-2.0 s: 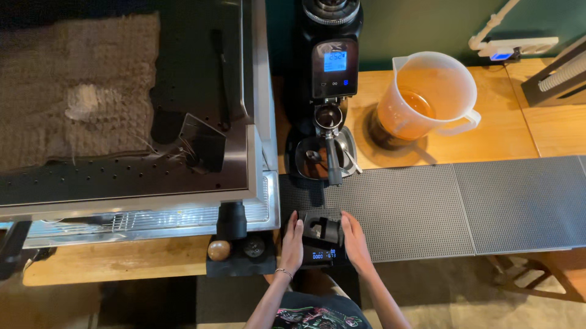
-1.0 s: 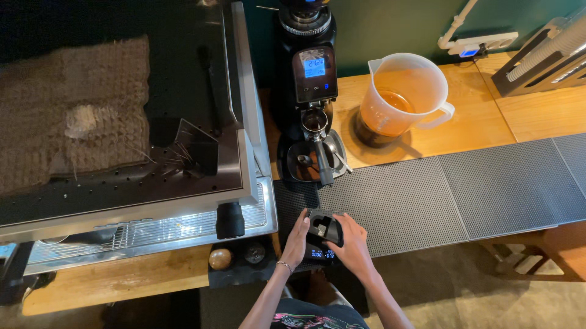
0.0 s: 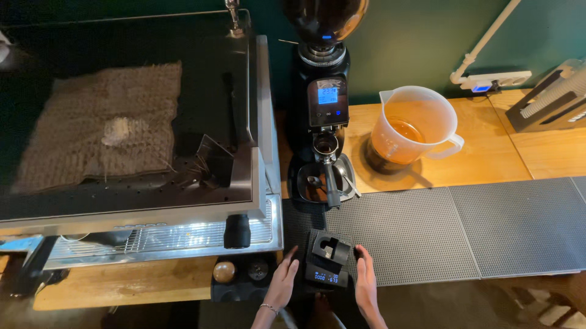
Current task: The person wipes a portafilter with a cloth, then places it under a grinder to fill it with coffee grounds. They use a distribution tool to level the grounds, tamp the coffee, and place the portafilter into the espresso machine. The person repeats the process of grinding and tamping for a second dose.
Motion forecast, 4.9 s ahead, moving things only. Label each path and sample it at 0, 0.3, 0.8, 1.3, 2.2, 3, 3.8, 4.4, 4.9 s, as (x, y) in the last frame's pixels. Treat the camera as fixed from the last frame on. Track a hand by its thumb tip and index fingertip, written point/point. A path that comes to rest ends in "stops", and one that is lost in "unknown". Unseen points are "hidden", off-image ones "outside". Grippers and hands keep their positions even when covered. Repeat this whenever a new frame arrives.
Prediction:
left hand: (296, 261)/(296, 247) (298, 263)/(296, 248) (265, 287)/(273, 275) (217, 290)/(209, 269) (229, 296)/(219, 271) (234, 297)/(220, 269) outside outside outside/(145, 317)
right hand: (362, 260)/(359, 246) (359, 261)/(357, 246) (322, 296)/(321, 288) (268, 280)/(285, 261) (262, 282)/(276, 258) (263, 285)/(274, 259) (181, 319)/(178, 312) (167, 319)/(164, 311) (176, 309)/(175, 302)

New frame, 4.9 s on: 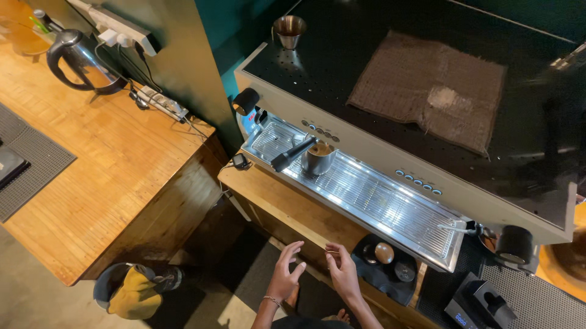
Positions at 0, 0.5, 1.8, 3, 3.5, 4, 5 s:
left hand: (304, 263)/(305, 243) (319, 263)/(322, 245) (418, 312)/(431, 305) (404, 288)/(411, 280) (401, 281)/(408, 275) (400, 283)/(409, 277) (389, 281)/(397, 277)
right hand: (328, 254)/(326, 247) (334, 255)/(332, 247) (437, 318)/(438, 309) (426, 296)/(425, 288) (423, 296)/(421, 289) (424, 297)/(423, 289) (416, 289)/(415, 281)

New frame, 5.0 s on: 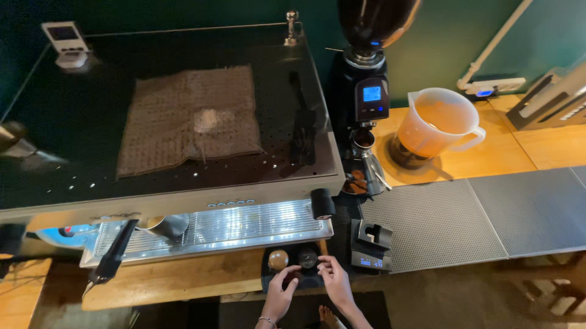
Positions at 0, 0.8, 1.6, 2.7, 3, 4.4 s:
left hand: (296, 278)/(301, 269) (277, 279)/(281, 273) stops

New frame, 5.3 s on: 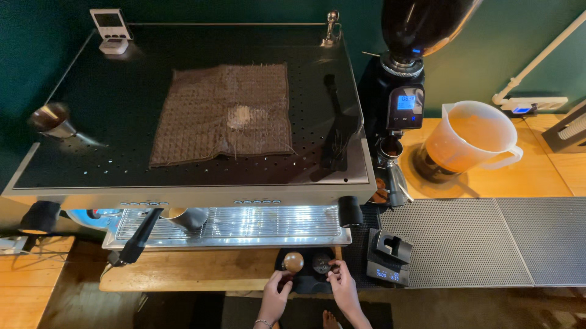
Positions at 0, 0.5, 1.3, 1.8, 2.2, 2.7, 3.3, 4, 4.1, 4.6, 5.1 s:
steel pitcher: (187, 218) (187, 218) (187, 218) (187, 218) (187, 218) (187, 218) (187, 218) (187, 218) (188, 218) (191, 220) (220, 224)
left hand: (291, 281)/(295, 275) (290, 280)/(295, 275) (290, 281)/(294, 275) (290, 280)/(294, 276) (290, 281)/(294, 274) (290, 280)/(293, 275) (254, 292)/(256, 281) (167, 244)/(141, 219) (164, 242)/(144, 212) (169, 232)/(152, 207) (212, 247)/(194, 217)
right hand: (331, 272)/(329, 265) (330, 270)/(329, 266) (330, 272)/(329, 266) (330, 272)/(329, 266) (330, 272)/(329, 266) (328, 273)/(327, 267) (273, 298)/(269, 295) (178, 237)/(206, 204) (178, 234)/(208, 202) (180, 232)/(204, 200) (212, 237)/(241, 204)

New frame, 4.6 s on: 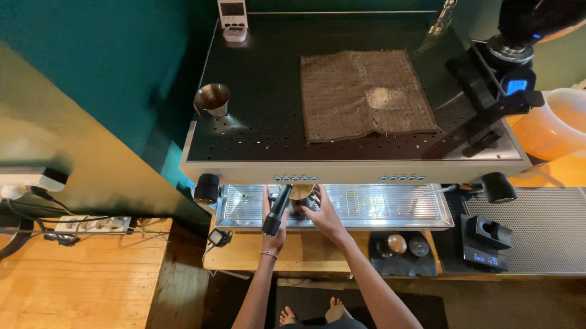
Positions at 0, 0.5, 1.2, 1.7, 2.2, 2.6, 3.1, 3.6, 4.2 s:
black-handled portafilter: (277, 208) (277, 208) (281, 207) (266, 211) outside outside outside outside outside
steel pitcher: (301, 198) (333, 202) (337, 198) stops
left hand: (286, 208)/(266, 185) (329, 223)/(306, 195) (267, 271)/(266, 258) (241, 328)/(238, 318) outside outside outside outside outside
right hand: (295, 208)/(311, 180) (327, 213)/(347, 184) (274, 191)/(276, 202) (248, 214)/(253, 222) outside outside outside outside outside

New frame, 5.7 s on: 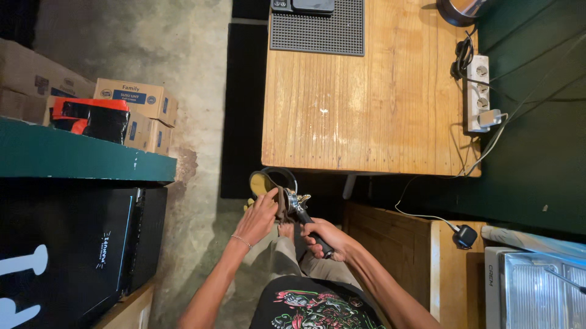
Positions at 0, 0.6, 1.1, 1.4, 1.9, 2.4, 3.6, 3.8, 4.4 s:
black-handled portafilter: (302, 217) (302, 218) (301, 222) (307, 205) (288, 215) (353, 242) (322, 228) (319, 218) (299, 222)
yellow and brown cloth: (268, 196) (286, 216) (277, 217) (280, 203) (276, 203) (294, 209) (278, 206) (278, 204) (279, 200)
left hand: (272, 215)/(275, 208) (280, 198)/(284, 205) (282, 204)/(277, 207) (279, 206)/(275, 199) (264, 205)/(263, 210) (275, 205)/(275, 200) (289, 210)/(285, 208) (286, 203)/(286, 204) (281, 211)/(281, 190)
right hand: (302, 234)/(297, 228) (297, 244)/(299, 242) (300, 247)/(302, 240) (306, 229)/(312, 230) (298, 235)/(299, 224) (350, 254)/(344, 252) (321, 238)/(317, 237) (319, 230)/(312, 229) (298, 230)/(294, 230)

